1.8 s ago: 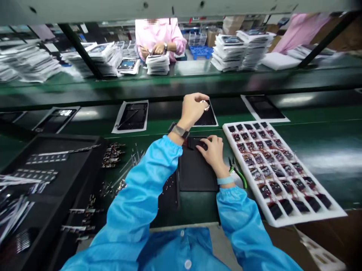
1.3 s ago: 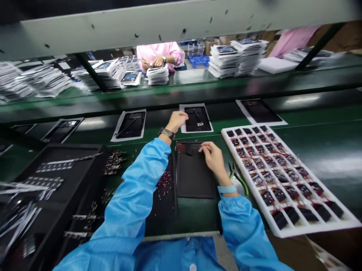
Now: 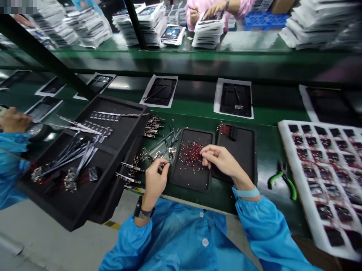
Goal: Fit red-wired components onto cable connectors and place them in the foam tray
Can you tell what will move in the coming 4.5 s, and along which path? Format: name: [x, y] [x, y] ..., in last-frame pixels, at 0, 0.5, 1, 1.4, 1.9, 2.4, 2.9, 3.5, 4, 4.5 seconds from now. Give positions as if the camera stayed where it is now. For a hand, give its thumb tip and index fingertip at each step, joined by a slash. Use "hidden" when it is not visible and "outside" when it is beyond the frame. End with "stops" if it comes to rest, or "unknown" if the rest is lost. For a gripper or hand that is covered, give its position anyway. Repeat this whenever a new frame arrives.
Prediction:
flex cable with small connector board: [167, 154] [161, 160] [173, 163] [191, 150] [208, 139] [208, 145] [207, 146] [206, 149] [206, 151] [181, 119]
left hand: [167, 163]/[168, 163] [163, 169]/[159, 165] [171, 172]/[170, 167] [190, 158]/[188, 153] [205, 144]/[205, 143] [206, 146]/[205, 145] [206, 147]/[204, 146] [206, 149]/[204, 148] [206, 150]/[204, 149] [173, 125]/[173, 124]
right hand: [202, 153]/[200, 154] [240, 183]/[230, 176] [224, 190]/[219, 187] [218, 161]/[217, 160] [207, 149]/[206, 152] [208, 151]/[207, 155] [207, 152]/[206, 155] [205, 154]/[205, 157] [204, 155]/[204, 158] [199, 153]/[196, 150]

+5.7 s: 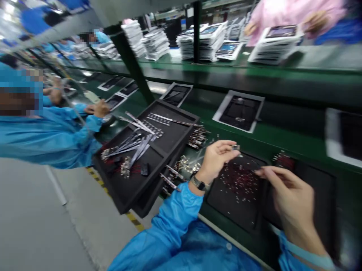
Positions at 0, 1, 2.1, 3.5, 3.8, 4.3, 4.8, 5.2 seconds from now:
flex cable with small connector board: [236, 148] [243, 171] [243, 172] [290, 136] stops
flex cable with small connector board: hidden hidden hidden hidden hidden [211, 161] [221, 156] [248, 165]
left hand: [243, 154]/[237, 144] [253, 182]/[257, 182] [254, 184]/[255, 182] [327, 135]/[324, 131] [270, 135]/[269, 136] [209, 173]/[211, 165] [215, 169]/[217, 168] [242, 169]/[244, 166]
right hand: [264, 169]/[263, 168] [255, 188]/[254, 193] [254, 189]/[251, 192] [308, 185]/[296, 177] [324, 184]/[319, 184] [305, 187]/[299, 184] [241, 178]/[240, 180] [251, 178]/[249, 180]

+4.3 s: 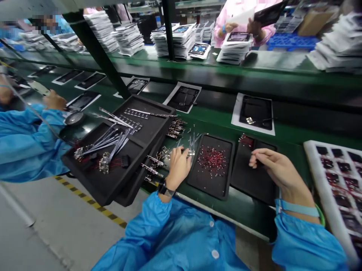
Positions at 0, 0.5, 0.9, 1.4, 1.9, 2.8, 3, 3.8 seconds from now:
flex cable with small connector board: [189, 147] [196, 140] [216, 143] [220, 145] stops
left hand: [188, 157]/[189, 150] [192, 152]/[193, 151] [212, 148]/[213, 145] [217, 150]/[219, 151] [219, 151]/[220, 154] [220, 150]/[215, 148] stops
right hand: [255, 154]/[252, 153] [212, 154]/[212, 157] [219, 153]/[218, 156] stops

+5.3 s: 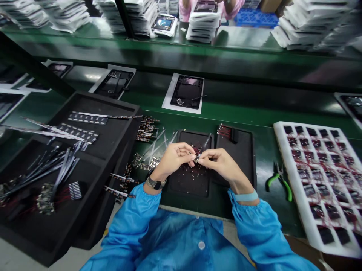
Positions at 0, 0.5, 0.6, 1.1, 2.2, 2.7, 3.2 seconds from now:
flex cable with small connector board: [200, 153] [192, 129] [189, 129] [183, 131] [196, 156] [197, 164] [196, 165]
left hand: [200, 157]/[195, 154] [184, 142]/[179, 135] [182, 141]/[178, 136] [177, 138]/[175, 133] [194, 153]/[195, 150] [197, 161]/[201, 161] [196, 163]/[199, 162]
right hand: [197, 160]/[198, 162] [191, 161]/[186, 160] [190, 160]/[187, 162] [190, 160]/[188, 161] [202, 158]/[201, 159] [200, 165]/[201, 167] [198, 166]/[199, 168]

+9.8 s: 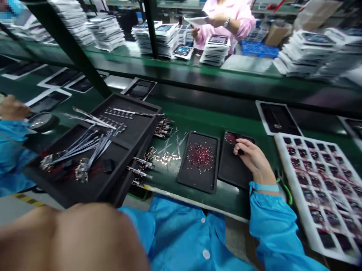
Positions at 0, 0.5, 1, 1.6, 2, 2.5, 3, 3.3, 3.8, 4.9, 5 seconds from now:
flex cable with small connector board: hidden hidden [178, 147] [197, 134] [200, 136] [202, 139] [206, 142] [205, 144] [205, 145] [205, 144] [204, 140]
small black red-wired component: [240, 151] [241, 150] [234, 152] [209, 146] [206, 146] [207, 148] [206, 148] [205, 150] [204, 150] [206, 149] [203, 145]
right hand: [238, 146]/[237, 141] [244, 145]/[243, 137] [234, 145]/[231, 143] [210, 141]/[207, 140] [206, 142]/[205, 142] [205, 146]/[204, 150] [206, 148]/[205, 151] [205, 150]/[204, 154] [204, 150]/[204, 154] [209, 149]/[208, 147] [213, 147]/[212, 146]

